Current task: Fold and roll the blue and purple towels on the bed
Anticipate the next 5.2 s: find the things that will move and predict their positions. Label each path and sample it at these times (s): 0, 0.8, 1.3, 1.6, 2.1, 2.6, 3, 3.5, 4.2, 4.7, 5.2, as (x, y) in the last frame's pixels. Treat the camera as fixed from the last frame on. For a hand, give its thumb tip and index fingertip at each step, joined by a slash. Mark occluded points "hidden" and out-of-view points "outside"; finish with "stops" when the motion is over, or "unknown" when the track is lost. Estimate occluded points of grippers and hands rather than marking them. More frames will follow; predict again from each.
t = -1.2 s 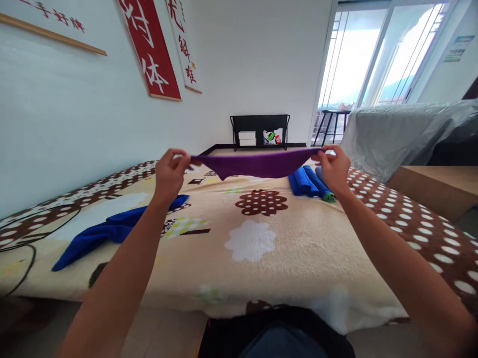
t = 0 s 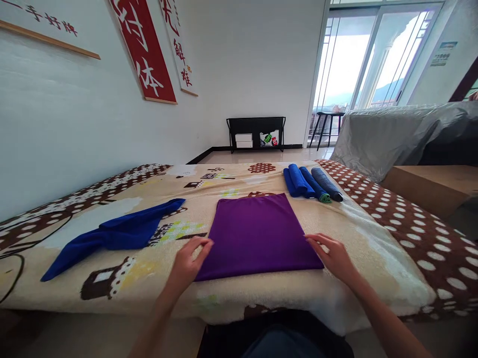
left hand: (210, 245)/(214, 245) (216, 262)/(215, 249) (254, 208)/(257, 199) (238, 204)/(235, 199) (251, 208)/(249, 202) (234, 205)/(230, 201) (227, 206)/(224, 202) (253, 247)/(256, 233) (198, 282)/(210, 268) (186, 286)/(205, 274) (189, 284)/(192, 276)
right hand: (311, 241)/(302, 238) (300, 244)/(301, 241) (255, 210)/(251, 202) (269, 202)/(271, 197) (256, 207)/(256, 202) (267, 202)/(269, 197) (278, 200)/(284, 195) (257, 248)/(252, 231) (320, 271)/(308, 259) (328, 271)/(317, 264) (330, 271)/(324, 268)

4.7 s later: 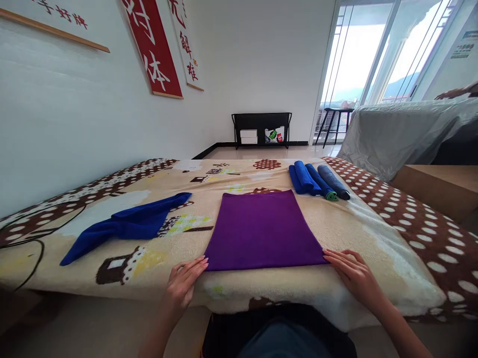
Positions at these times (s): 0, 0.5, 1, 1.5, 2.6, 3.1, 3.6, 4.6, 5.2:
left hand: (193, 276)/(211, 266) (196, 274)/(199, 267) (201, 261)/(201, 251) (205, 259)/(209, 251) (250, 273)/(268, 254) (258, 271)/(266, 255) (209, 275)/(219, 256) (199, 268)/(205, 269) (255, 264)/(263, 249)
right hand: (333, 267)/(322, 260) (336, 268)/(329, 265) (327, 249)/(322, 249) (322, 250)/(321, 251) (309, 254)/(307, 249) (268, 277)/(260, 254) (320, 268)/(310, 252) (336, 261)/(331, 266) (278, 267)/(266, 251)

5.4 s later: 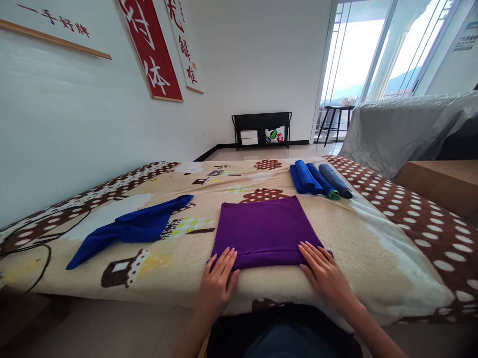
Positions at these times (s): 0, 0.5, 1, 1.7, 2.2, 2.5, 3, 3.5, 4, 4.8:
left hand: (236, 272)/(239, 253) (267, 263)/(272, 249) (222, 260)/(226, 252) (215, 272)/(223, 260) (207, 267)/(209, 259) (205, 265)/(207, 257) (264, 259)/(270, 246) (232, 256)/(230, 247) (251, 247)/(250, 235) (215, 267)/(227, 252)
right hand: (304, 265)/(298, 247) (274, 265)/(267, 248) (312, 264)/(305, 251) (329, 269)/(321, 254) (332, 259)/(325, 253) (333, 256)/(331, 257) (274, 263)/(267, 247) (305, 256)/(304, 240) (284, 252)/(281, 235) (324, 259)/(312, 246)

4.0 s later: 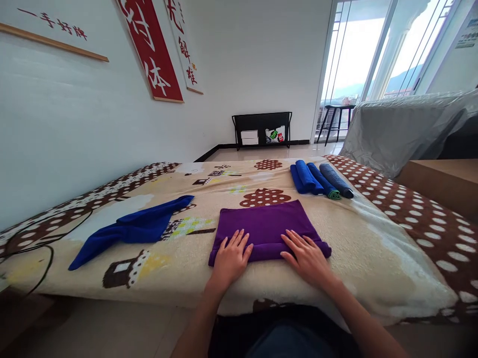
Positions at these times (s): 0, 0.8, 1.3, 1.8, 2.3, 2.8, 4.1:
left hand: (252, 248)/(251, 235) (216, 267)/(228, 252) (212, 256)/(212, 248) (258, 251)/(267, 237) (242, 258)/(240, 239) (219, 260)/(222, 244) (212, 249)/(213, 243)
right hand: (285, 252)/(282, 235) (325, 260)/(314, 246) (326, 245)/(319, 238) (283, 250)/(272, 235) (296, 253)/(290, 233) (318, 253)/(308, 235) (316, 234)/(319, 240)

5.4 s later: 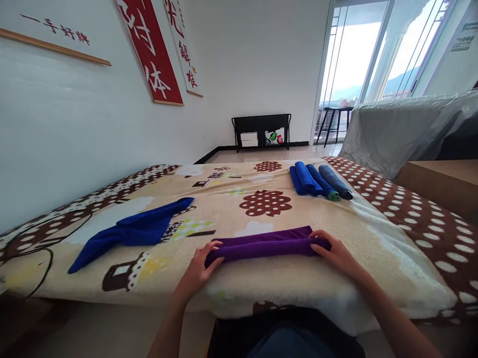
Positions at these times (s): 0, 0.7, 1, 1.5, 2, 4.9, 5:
purple towel: (265, 245) (264, 240) (263, 238) (262, 237) (262, 238) (326, 175) (326, 175)
blue towel: (132, 231) (132, 231) (132, 231) (132, 231) (132, 231) (150, 206) (149, 208)
left hand: (222, 257)/(223, 245) (263, 250)/(262, 232) (238, 250)/(239, 234) (225, 245)/(228, 236) (223, 248)/(227, 239) (169, 212)/(168, 219) (174, 210)/(172, 216)
right hand: (312, 245)/(308, 239) (267, 253)/(262, 231) (290, 245)/(283, 228) (300, 237)/(295, 228) (304, 237)/(301, 229) (336, 194)/(335, 183) (328, 196)/(325, 186)

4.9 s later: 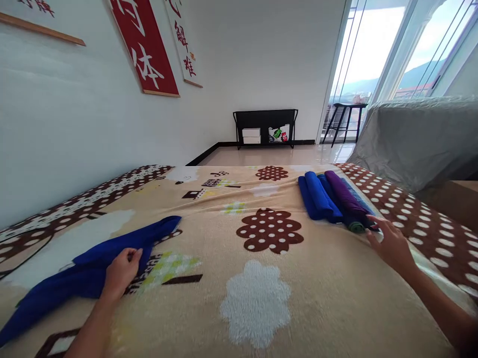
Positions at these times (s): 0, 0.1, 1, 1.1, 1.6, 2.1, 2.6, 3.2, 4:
blue towel: (93, 266) (87, 275) outside outside outside outside hidden hidden (299, 340)
left hand: (143, 246)/(140, 256) (150, 243)/(147, 251) (287, 327)/(287, 314) (303, 355)/(300, 342) outside (241, 287)/(238, 286) outside/(166, 337) (218, 257)/(217, 253) (153, 321)/(150, 306)
right hand: (367, 230)/(366, 216) (357, 235)/(353, 220) (290, 308)/(297, 327) (287, 321)/(303, 340) outside/(297, 341) (333, 287)/(333, 284) unknown

